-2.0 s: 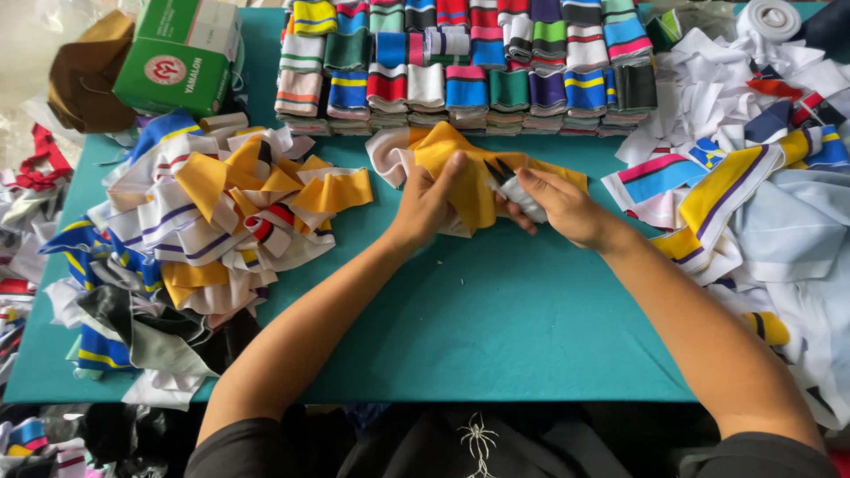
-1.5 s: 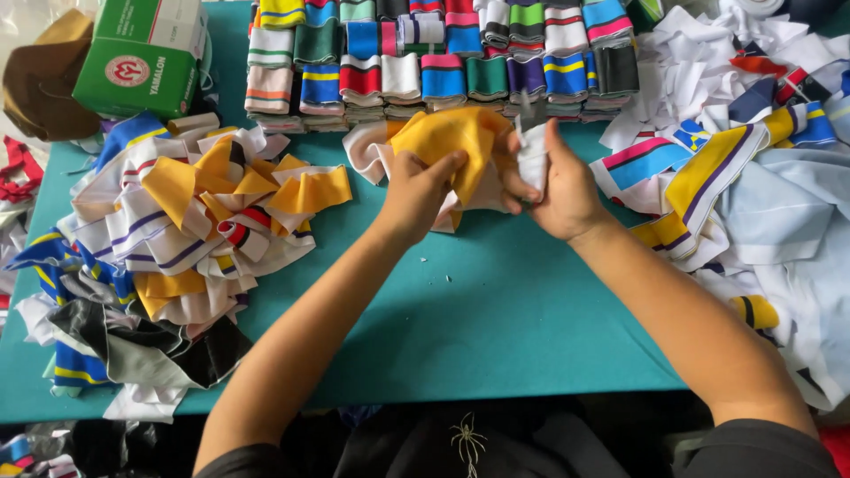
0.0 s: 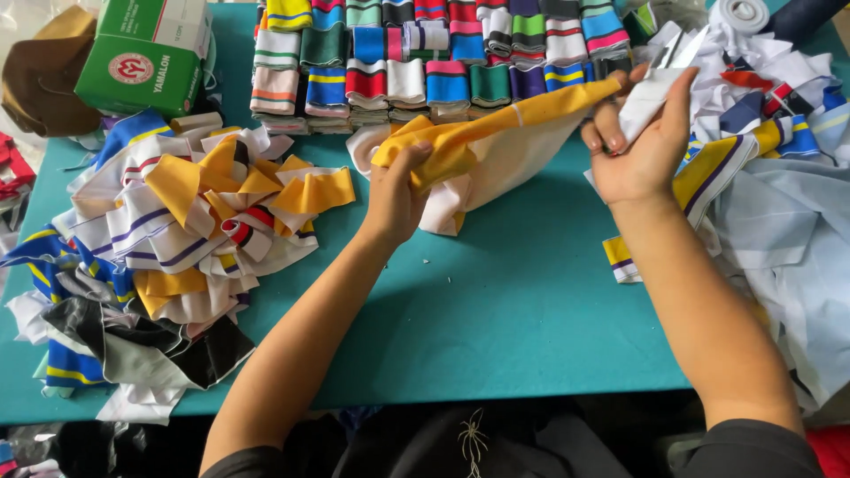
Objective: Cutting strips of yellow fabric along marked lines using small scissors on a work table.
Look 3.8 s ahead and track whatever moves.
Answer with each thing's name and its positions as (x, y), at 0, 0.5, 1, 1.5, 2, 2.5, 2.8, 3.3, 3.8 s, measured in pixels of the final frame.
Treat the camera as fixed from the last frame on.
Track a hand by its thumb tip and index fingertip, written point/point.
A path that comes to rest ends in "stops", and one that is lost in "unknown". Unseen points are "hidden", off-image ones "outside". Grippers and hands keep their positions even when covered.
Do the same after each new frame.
yellow and white fabric piece: (475, 146) (453, 157) (450, 138) (457, 135) (460, 135) stops
small scissors with white-wrapped handle: (656, 88) (501, 167) (495, 178) (501, 178) (502, 179) stops
left hand: (427, 145)/(431, 130) (451, 140)/(443, 135) (455, 142)/(426, 149) (479, 166)/(462, 144) (484, 167)/(468, 129) (478, 176)/(464, 133) (482, 177)/(468, 133) (484, 175)/(471, 130) (489, 184)/(481, 145)
right hand: (693, 72)/(637, 77) (507, 146)/(496, 187) (497, 159)/(497, 205) (504, 168)/(490, 194) (505, 167)/(492, 193) (504, 169)/(493, 197) (504, 169)/(497, 196) stops

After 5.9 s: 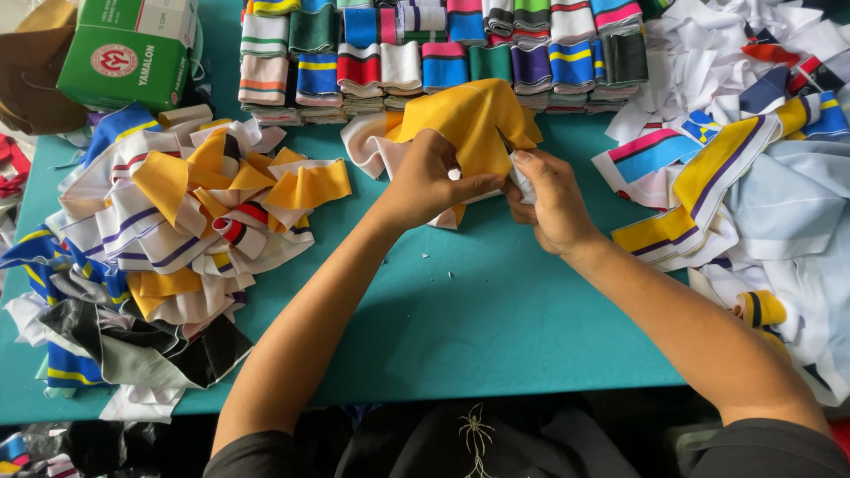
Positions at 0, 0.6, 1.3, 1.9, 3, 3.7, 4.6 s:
yellow and white fabric piece: (465, 130) (466, 132) (466, 131) (468, 136) (469, 138) (457, 123) (472, 87)
small scissors with white-wrapped handle: (517, 166) (519, 164) (521, 163) (523, 164) (523, 167) (522, 159) (631, 75)
left hand: (497, 191)/(489, 151) (493, 193)/(485, 154) (490, 196)/(484, 155) (495, 206)/(494, 165) (497, 214)/(500, 171) (483, 182)/(469, 99) (422, 82)/(437, 87)
right hand: (517, 150)/(511, 185) (521, 150)/(515, 181) (524, 149)/(518, 182) (522, 146)/(518, 178) (522, 149)/(519, 183) (507, 171)/(520, 169) (595, 80)/(601, 75)

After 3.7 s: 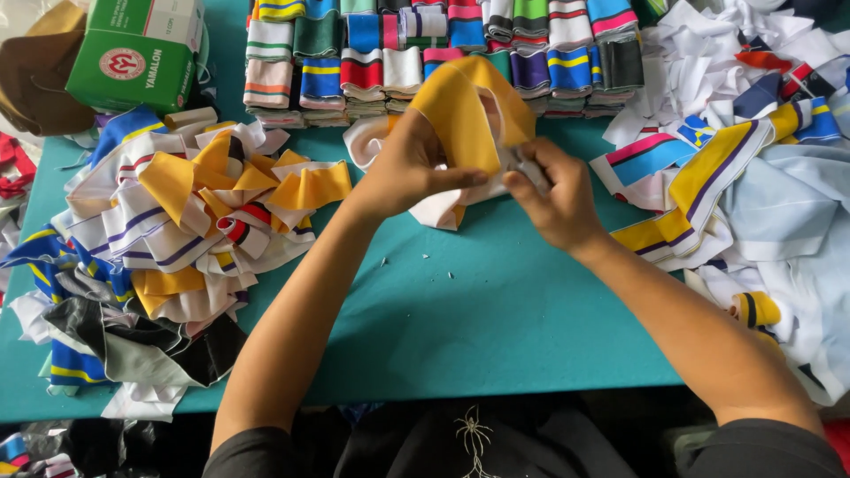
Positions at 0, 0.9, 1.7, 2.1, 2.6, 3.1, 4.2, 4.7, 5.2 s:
yellow and white fabric piece: (458, 126) (473, 91) (456, 134) (459, 131) (459, 132) (456, 121) stops
small scissors with white-wrapped handle: (522, 162) (628, 80) (556, 120) (491, 173) (494, 165) (487, 173) (491, 164) stops
left hand: (484, 183)/(470, 102) (425, 85)/(439, 90) (465, 155)/(452, 126) (466, 163)/(442, 125) (476, 179)/(453, 142) (462, 148)/(442, 112) (478, 159)/(453, 117) stops
right hand: (508, 173)/(520, 172) (593, 85)/(598, 80) (527, 116)/(529, 127) (497, 157)/(492, 195) (499, 141)/(496, 189) (491, 153)/(488, 195) (498, 147)/(496, 191) stops

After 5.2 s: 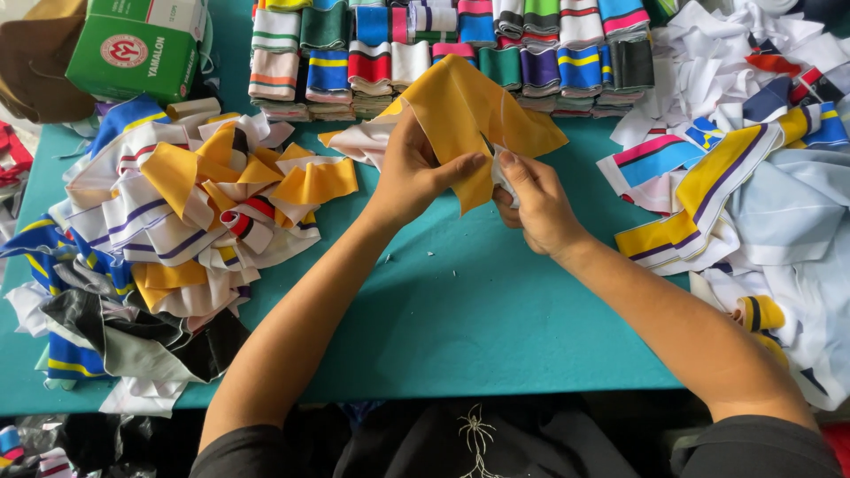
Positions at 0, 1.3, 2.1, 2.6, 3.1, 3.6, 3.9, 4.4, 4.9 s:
yellow and white fabric piece: (460, 119) (466, 126) (467, 127) (471, 129) (472, 129) (475, 128) (472, 130) (458, 144) (453, 128)
small scissors with white-wrapped handle: (498, 163) (508, 163) (510, 158) (513, 155) (514, 154) (519, 152) (513, 155) (506, 171) (568, 147)
left hand: (480, 158)/(456, 112) (502, 183)/(479, 129) (503, 192)/(482, 133) (505, 203)/(490, 141) (506, 211)/(494, 143) (495, 215)/(481, 163) (504, 215)/(488, 157) (453, 135)/(453, 143) (399, 99)/(418, 90)
right hand: (505, 150)/(504, 192) (511, 145)/(511, 191) (512, 139)/(521, 188) (515, 129)/(517, 180) (514, 126)/(513, 180) (519, 131)/(514, 181) (518, 133)/(514, 188) (531, 175)/(513, 140) (538, 150)/(557, 148)

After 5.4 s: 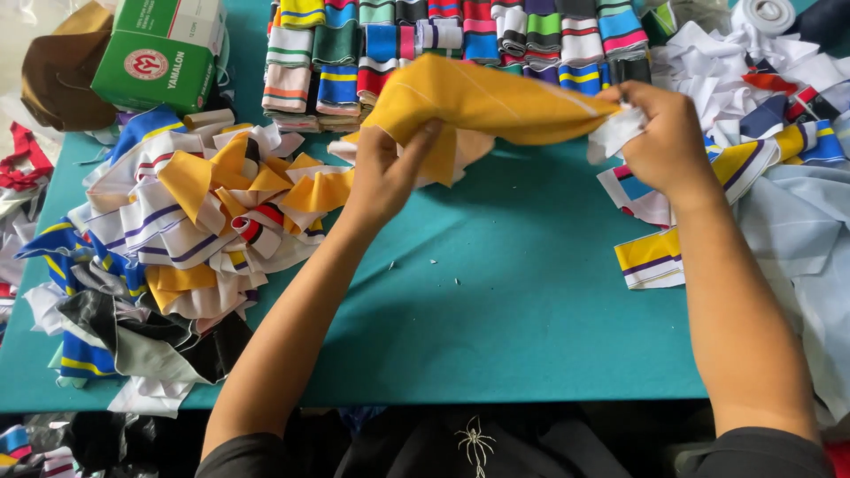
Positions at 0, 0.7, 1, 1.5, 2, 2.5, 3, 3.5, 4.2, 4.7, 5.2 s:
yellow and white fabric piece: (471, 110) (512, 108) (495, 145) (476, 155) (477, 154) (476, 144) stops
small scissors with white-wrapped handle: (619, 126) (692, 63) (627, 104) (515, 156) (508, 167) (498, 175) (505, 168) stops
left hand: (436, 127)/(442, 115) (460, 105)/(472, 81) (466, 132)/(475, 119) (474, 145)/(474, 142) (468, 146)/(461, 132) (474, 145)/(461, 132) (488, 166)/(476, 147) (499, 162)/(481, 143) (484, 161)/(462, 145) (485, 168)/(456, 166) (486, 175)/(466, 162)
right hand: (617, 121)/(597, 98) (665, 48)/(673, 36) (613, 119)/(633, 56) (523, 128)/(513, 164) (519, 164)/(506, 182) (506, 170)/(507, 191) (510, 148)/(508, 192) (515, 146)/(518, 192) (514, 149)/(520, 195) (517, 146)/(525, 194) (519, 144)/(531, 193)

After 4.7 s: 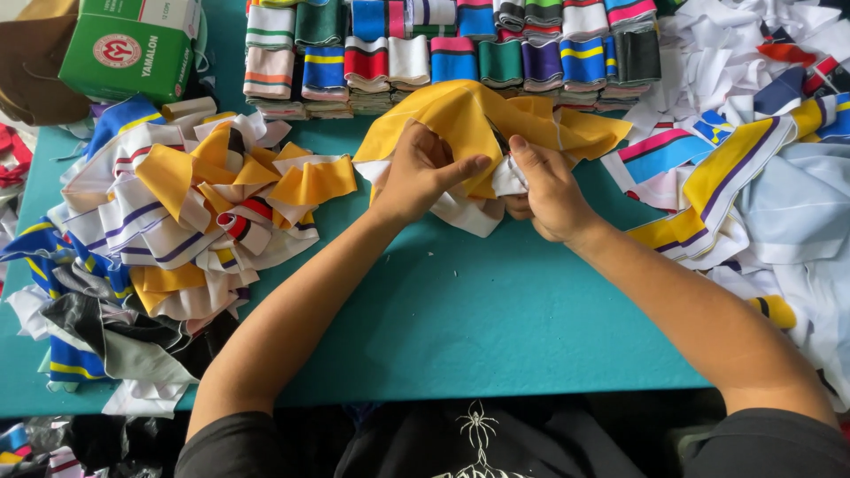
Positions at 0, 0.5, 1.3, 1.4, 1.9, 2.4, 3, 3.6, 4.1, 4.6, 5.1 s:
yellow and white fabric piece: (470, 130) (470, 131) (471, 134) (471, 134) (473, 137) (476, 141) (479, 111) (503, 173) (492, 186) (493, 172) (481, 173)
small scissors with white-wrapped handle: (507, 159) (509, 160) (515, 162) (516, 161) (518, 164) (524, 176) (658, 81) (693, 141) (538, 156) (577, 140) (520, 145)
left hand: (482, 158)/(452, 156) (483, 165)/(462, 151) (499, 189)/(488, 146) (494, 192)/(487, 150) (499, 203)/(499, 161) (476, 156)/(472, 143) (429, 74)/(455, 65) (445, 153)/(457, 152) (425, 150)/(437, 176) (435, 161)/(438, 194) (424, 158)/(435, 186)
right hand: (516, 134)/(524, 185) (517, 132)/(530, 183) (520, 130)/(534, 180) (522, 130)/(538, 180) (521, 134)/(524, 180) (514, 136)/(524, 183) (633, 82)/(634, 73) (645, 179)/(636, 143) (523, 170)/(530, 158) (550, 133)/(564, 135) (511, 160)/(522, 133)

